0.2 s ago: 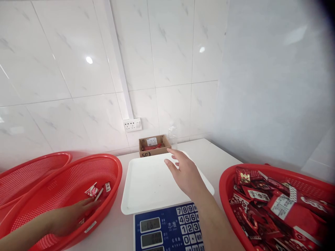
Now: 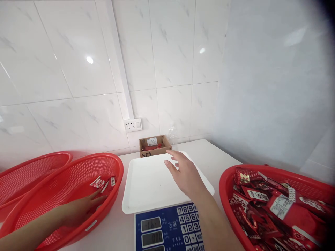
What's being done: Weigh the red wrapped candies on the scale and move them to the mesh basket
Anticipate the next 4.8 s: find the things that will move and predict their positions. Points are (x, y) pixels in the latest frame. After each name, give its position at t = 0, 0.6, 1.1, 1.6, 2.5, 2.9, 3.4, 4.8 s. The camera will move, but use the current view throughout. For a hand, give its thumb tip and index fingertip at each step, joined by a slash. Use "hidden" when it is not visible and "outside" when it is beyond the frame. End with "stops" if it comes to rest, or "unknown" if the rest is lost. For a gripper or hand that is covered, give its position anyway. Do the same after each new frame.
slim dark red candy: hidden hidden hidden hidden hidden hidden (265, 249) (154, 189)
right hand: (168, 159)/(166, 150) (167, 159)/(165, 151) (158, 182)/(153, 167) (274, 248)/(253, 218) outside/(236, 217) unknown

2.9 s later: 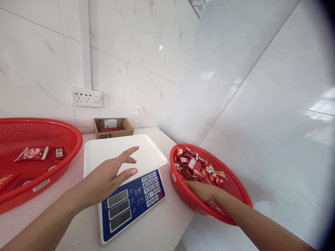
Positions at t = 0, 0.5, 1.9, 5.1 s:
slim dark red candy: hidden (188, 184) (135, 163) (130, 157)
left hand: (135, 165)/(137, 147) (136, 167)/(138, 150) (136, 164)/(140, 155) (129, 165)/(130, 157)

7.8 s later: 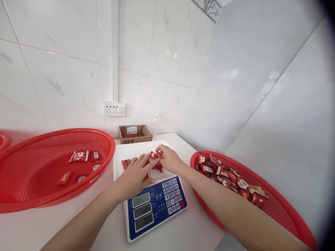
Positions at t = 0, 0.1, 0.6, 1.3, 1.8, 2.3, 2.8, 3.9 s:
red jujube packet with black character: (157, 155) (155, 159) (155, 161) (158, 150) (170, 147) (162, 152) hidden (162, 156)
red candy packet with white heart: hidden hidden (135, 168) (137, 168) (142, 171) (141, 166) (143, 169) (144, 159)
left hand: (154, 178)/(158, 159) (152, 177)/(157, 160) (139, 175)/(142, 157) (137, 174)/(143, 162) (141, 176)/(150, 166) (138, 169)/(139, 157) (139, 175)/(145, 161) (150, 153)/(151, 150)
right hand: (155, 156)/(156, 152) (154, 156)/(155, 154) (159, 169)/(154, 161) (161, 149)/(160, 142) (164, 140)/(161, 136) (156, 158)/(152, 153) (160, 156)/(156, 153) (164, 141)/(160, 136)

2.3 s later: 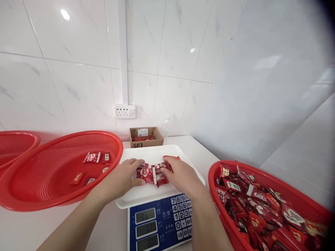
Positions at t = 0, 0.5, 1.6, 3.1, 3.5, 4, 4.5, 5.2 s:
red jujube packet with black character: (172, 160) hidden (166, 170) (175, 176) hidden hidden hidden (184, 169)
red candy packet with white heart: (147, 174) (148, 178) (146, 170) (148, 173) (158, 172) (158, 176) (156, 174) (155, 182)
left hand: (143, 178)/(145, 163) (143, 185)/(152, 169) (153, 164)/(156, 160) (146, 164)/(144, 177) (139, 160)/(134, 184) (145, 173)/(137, 195) (138, 168)/(137, 192) (148, 182)/(153, 179)
right hand: (163, 167)/(160, 160) (169, 164)/(165, 161) (169, 152)/(165, 145) (158, 169)/(168, 184) (167, 160)/(176, 181) (170, 160)/(178, 184) (168, 159)/(176, 182) (182, 151)/(178, 164)

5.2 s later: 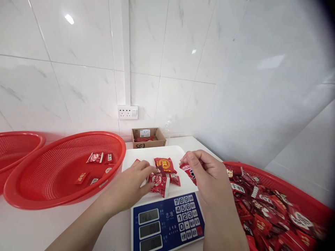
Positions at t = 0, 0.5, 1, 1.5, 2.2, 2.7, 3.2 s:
red jujube packet with black character: (188, 169) (176, 175) (176, 164) (157, 175) (154, 172) (153, 178) (151, 177)
red candy packet with yellow emblem: (164, 165) (164, 165) (162, 161) (162, 160) stops
left hand: (151, 182)/(157, 179) (156, 186)/(155, 170) (157, 177)/(154, 159) (169, 182)/(165, 193) (161, 171)/(163, 176) (158, 171)/(161, 174) (150, 166)/(152, 174)
right hand: (186, 151)/(182, 165) (176, 174)/(172, 174) (170, 161)/(166, 160) (163, 161)/(153, 155) (157, 163)/(155, 173) (156, 165)/(164, 181) (151, 168)/(152, 176)

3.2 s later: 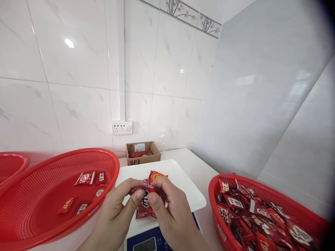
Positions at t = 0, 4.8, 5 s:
red mesh basket: (54, 197) (61, 220) (68, 204)
red jujube packet with black character: (146, 200) (230, 176) (229, 176)
left hand: (145, 188)/(148, 196) (93, 231)/(99, 202) (95, 210)/(100, 189)
right hand: (146, 191)/(147, 198) (214, 175)/(209, 195) (211, 173)/(210, 194)

